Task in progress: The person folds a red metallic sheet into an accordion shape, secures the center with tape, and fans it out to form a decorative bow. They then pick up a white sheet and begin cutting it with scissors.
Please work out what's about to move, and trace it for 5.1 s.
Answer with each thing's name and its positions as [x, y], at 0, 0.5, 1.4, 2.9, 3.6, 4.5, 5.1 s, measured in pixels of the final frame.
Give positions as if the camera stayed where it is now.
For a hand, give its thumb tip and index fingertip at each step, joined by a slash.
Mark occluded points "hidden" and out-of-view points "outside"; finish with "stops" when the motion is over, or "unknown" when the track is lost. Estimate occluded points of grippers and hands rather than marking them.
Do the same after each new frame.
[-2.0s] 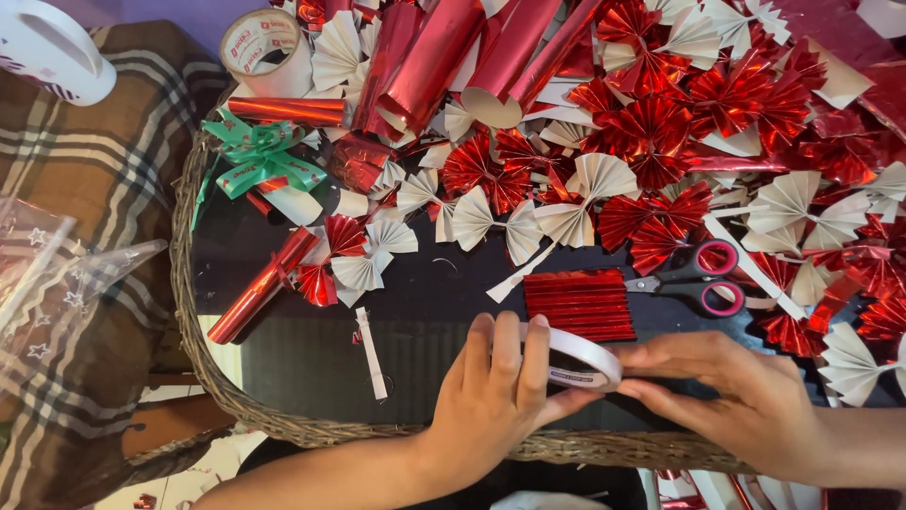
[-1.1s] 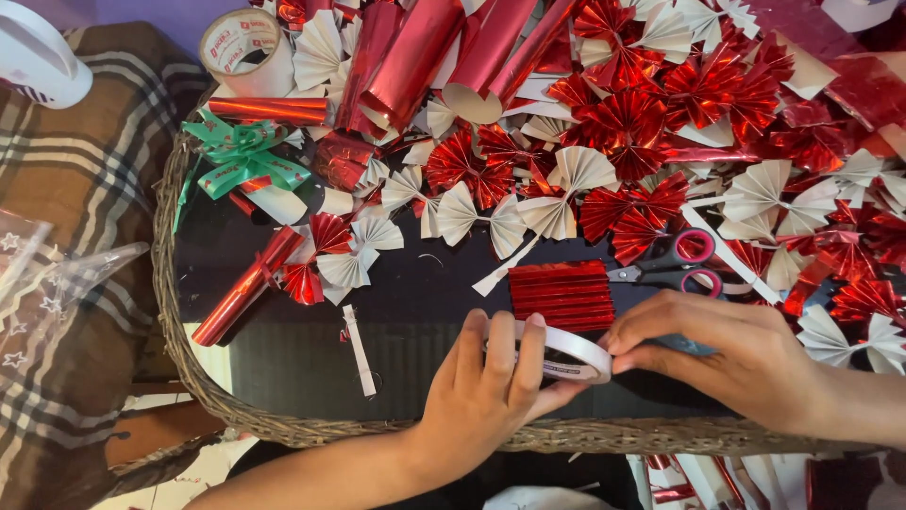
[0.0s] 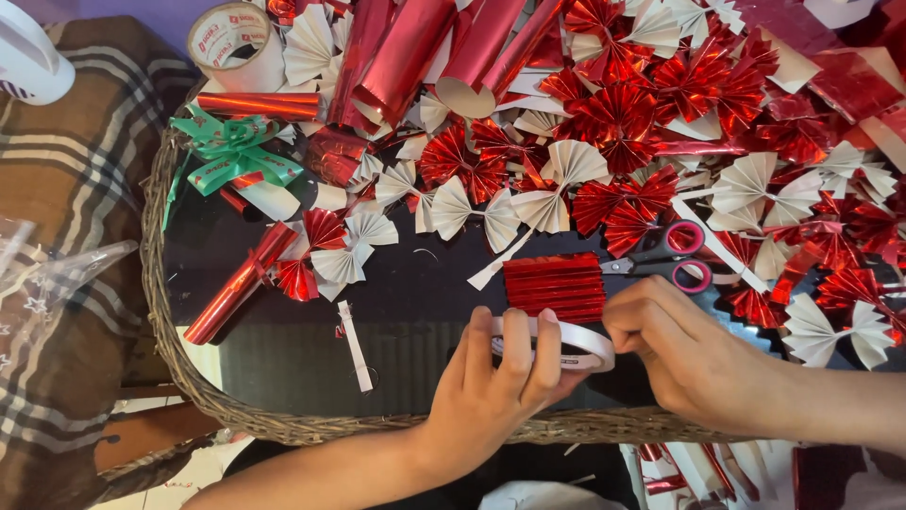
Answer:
thin white tape roll: [558, 346] [559, 343] [579, 375] [536, 408] [538, 403] [539, 410] [536, 416]
black and pink scissors: [658, 262] [658, 262] [658, 262] [661, 265] [715, 220] [640, 372] [644, 384]
left hand: [592, 360]/[549, 318] [606, 391]/[515, 290] [613, 429]/[601, 323] [571, 414]/[583, 288] [558, 405]/[565, 276] [558, 417]/[583, 292] [556, 441]/[586, 307]
right hand: [652, 331]/[623, 351] [614, 338]/[626, 304] [637, 328]/[629, 338] [694, 275]/[673, 244] [725, 267]/[712, 199] [652, 419]/[610, 395] [651, 439]/[611, 407]

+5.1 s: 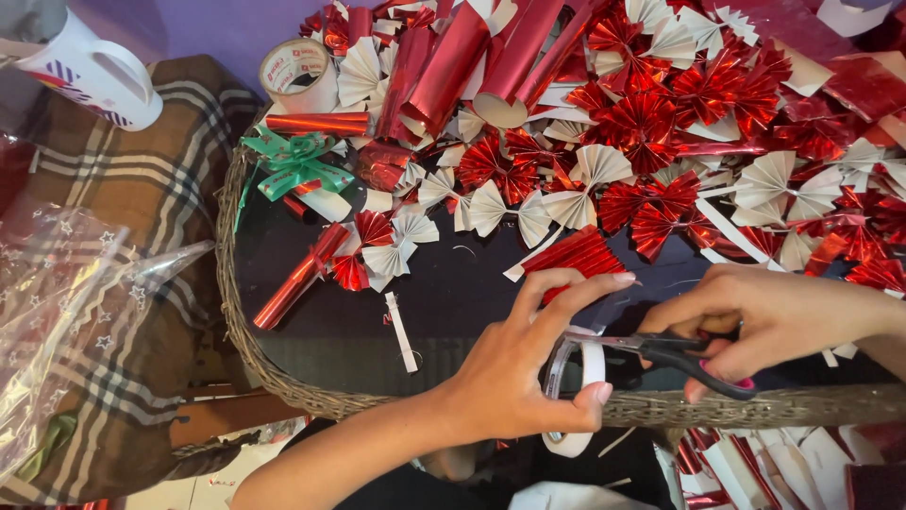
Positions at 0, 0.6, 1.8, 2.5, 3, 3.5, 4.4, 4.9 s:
thin white tape roll: [572, 391] [528, 356] [452, 300] stops
black and pink scissors: [672, 353] [734, 313] [754, 265] stops
pleated red foil bow: [573, 262] [573, 262] [573, 262] [598, 266] [638, 293] [603, 280] [598, 273] [596, 271]
left hand: [593, 395]/[618, 279] [563, 367]/[563, 236] [596, 376]/[639, 331] [576, 302]/[579, 276] [602, 308]/[615, 311] [601, 306]/[625, 273] [594, 300]/[614, 263] [591, 297]/[614, 257]
right hand: [682, 404]/[643, 378] [753, 335]/[742, 270] [649, 355]/[646, 350] [683, 305]/[741, 264] [645, 328]/[742, 221] [684, 297]/[663, 298] [607, 294]/[619, 309] [612, 291]/[623, 304]

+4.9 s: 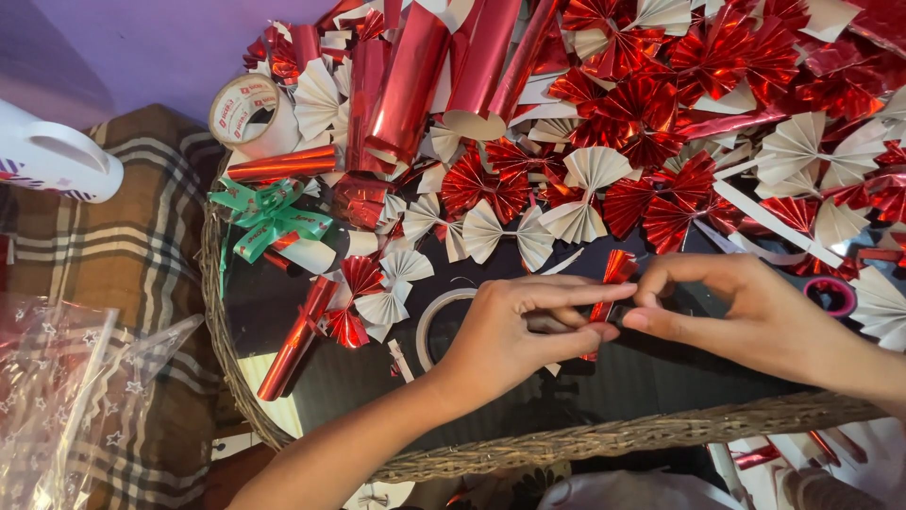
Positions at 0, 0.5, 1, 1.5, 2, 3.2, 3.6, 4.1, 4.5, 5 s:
pleated red foil bow: [607, 305] [613, 308] [603, 296] [616, 311] [627, 344] [624, 328] [629, 316] [621, 318] [627, 343] [637, 343]
left hand: [606, 338]/[626, 289] [617, 339]/[636, 292] [604, 311]/[621, 279] [602, 318]/[571, 274] [621, 364]/[620, 270] [621, 336]/[610, 246] [614, 325]/[593, 262] [616, 327]/[600, 239] [627, 353]/[625, 252] [638, 356]/[630, 251]
right hand: [629, 319]/[643, 329] [626, 316]/[642, 326] [634, 305]/[635, 305] [635, 314]/[629, 321] [635, 349]/[618, 338] [641, 326]/[606, 279] [638, 324]/[627, 279] [645, 316]/[633, 287] [639, 340]/[636, 310] [640, 345]/[625, 296]

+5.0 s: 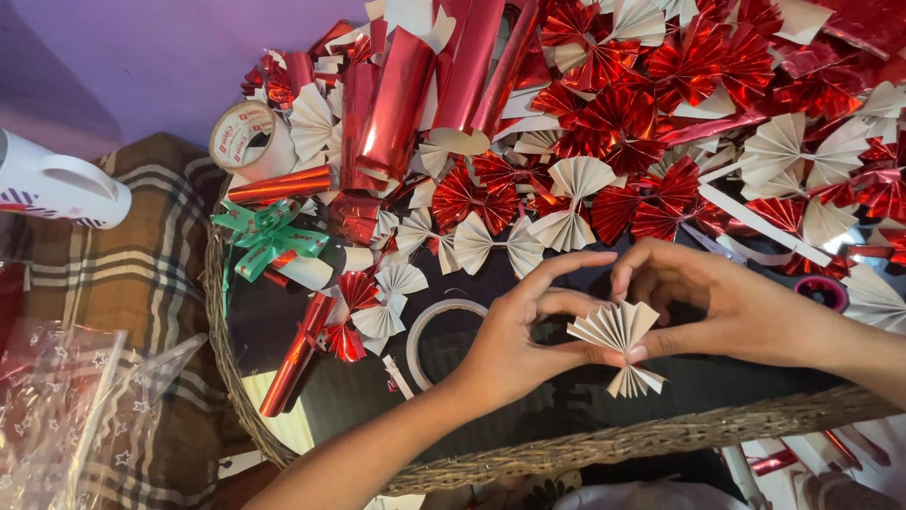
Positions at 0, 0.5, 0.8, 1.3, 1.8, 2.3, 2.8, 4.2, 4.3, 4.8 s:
pleated red foil bow: [623, 348] [613, 312] [614, 298] [627, 284] [588, 268] [597, 257] [600, 273] [820, 132] [761, 39] hidden
left hand: [622, 362]/[611, 258] [602, 329]/[572, 256] [593, 308]/[584, 251] [603, 323]/[570, 213] [562, 281]/[533, 224] [575, 283]/[574, 263] [595, 304]/[586, 256] [566, 321]/[562, 274] [557, 308]/[562, 277] [486, 219]/[486, 187]
right hand: [628, 350]/[612, 302] [623, 335]/[599, 323] [624, 322]/[594, 295] [627, 305]/[651, 290] [631, 310]/[655, 271] [652, 288]/[641, 261] [637, 304]/[606, 240] [839, 202]/[855, 189] [727, 170]/[795, 47] [644, 283]/[631, 238]

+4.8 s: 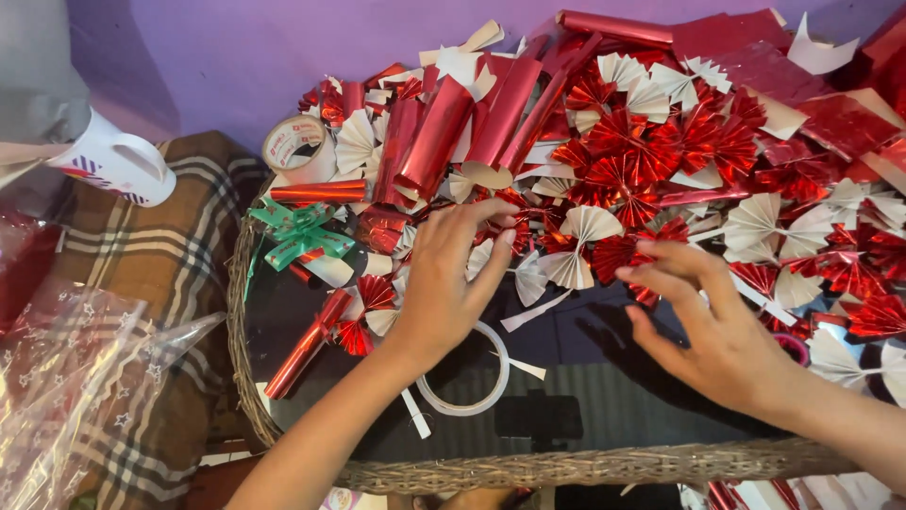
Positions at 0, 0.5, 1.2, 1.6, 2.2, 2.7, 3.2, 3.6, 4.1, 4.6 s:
red foil sheet with white back: [512, 116] [515, 90] [626, 259] [623, 268] [580, 291] [593, 281] [606, 288] [602, 283] [584, 269] [584, 265]
left hand: [509, 238]/[512, 213] [543, 133]/[531, 98] [555, 264]/[606, 240] [561, 277]/[580, 234] [558, 295]/[532, 232] [557, 291]/[543, 266] [559, 295]/[550, 263] [553, 289]/[546, 259] [533, 267]/[512, 255] [535, 264]/[537, 241]
right hand: [634, 314]/[626, 272] [669, 329]/[652, 314] [642, 302]/[659, 263] [685, 265]/[713, 209] [597, 298]/[591, 232] [610, 291]/[586, 270] [625, 317]/[606, 267] [623, 316]/[617, 285] [639, 287]/[625, 281] [639, 291]/[616, 262]

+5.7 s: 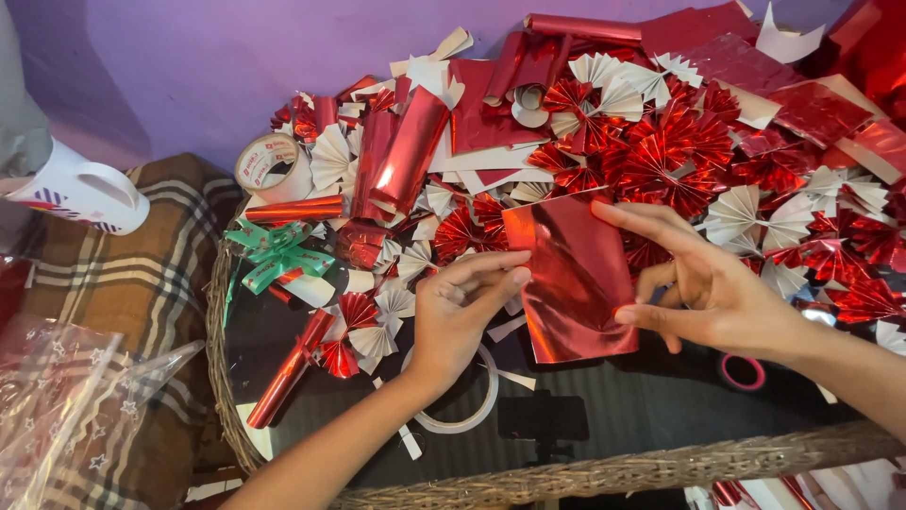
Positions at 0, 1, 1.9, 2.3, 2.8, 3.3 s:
black and pink scissors: [736, 361] [736, 361] [736, 361] [736, 361] [736, 361] [709, 332]
red foil sheet with white back: [571, 278] [569, 371] [538, 305] [595, 278] [552, 275] [551, 248]
left hand: [522, 278]/[526, 253] [547, 311]/[547, 297] [477, 242]/[464, 241] [486, 263]/[456, 252] [514, 290]/[503, 236] [513, 294]/[493, 189]
right hand: [622, 320]/[599, 208] [595, 352]/[573, 350] [641, 296]/[625, 251] [677, 266]/[645, 250] [693, 322]/[725, 321] [758, 365]/[739, 308]

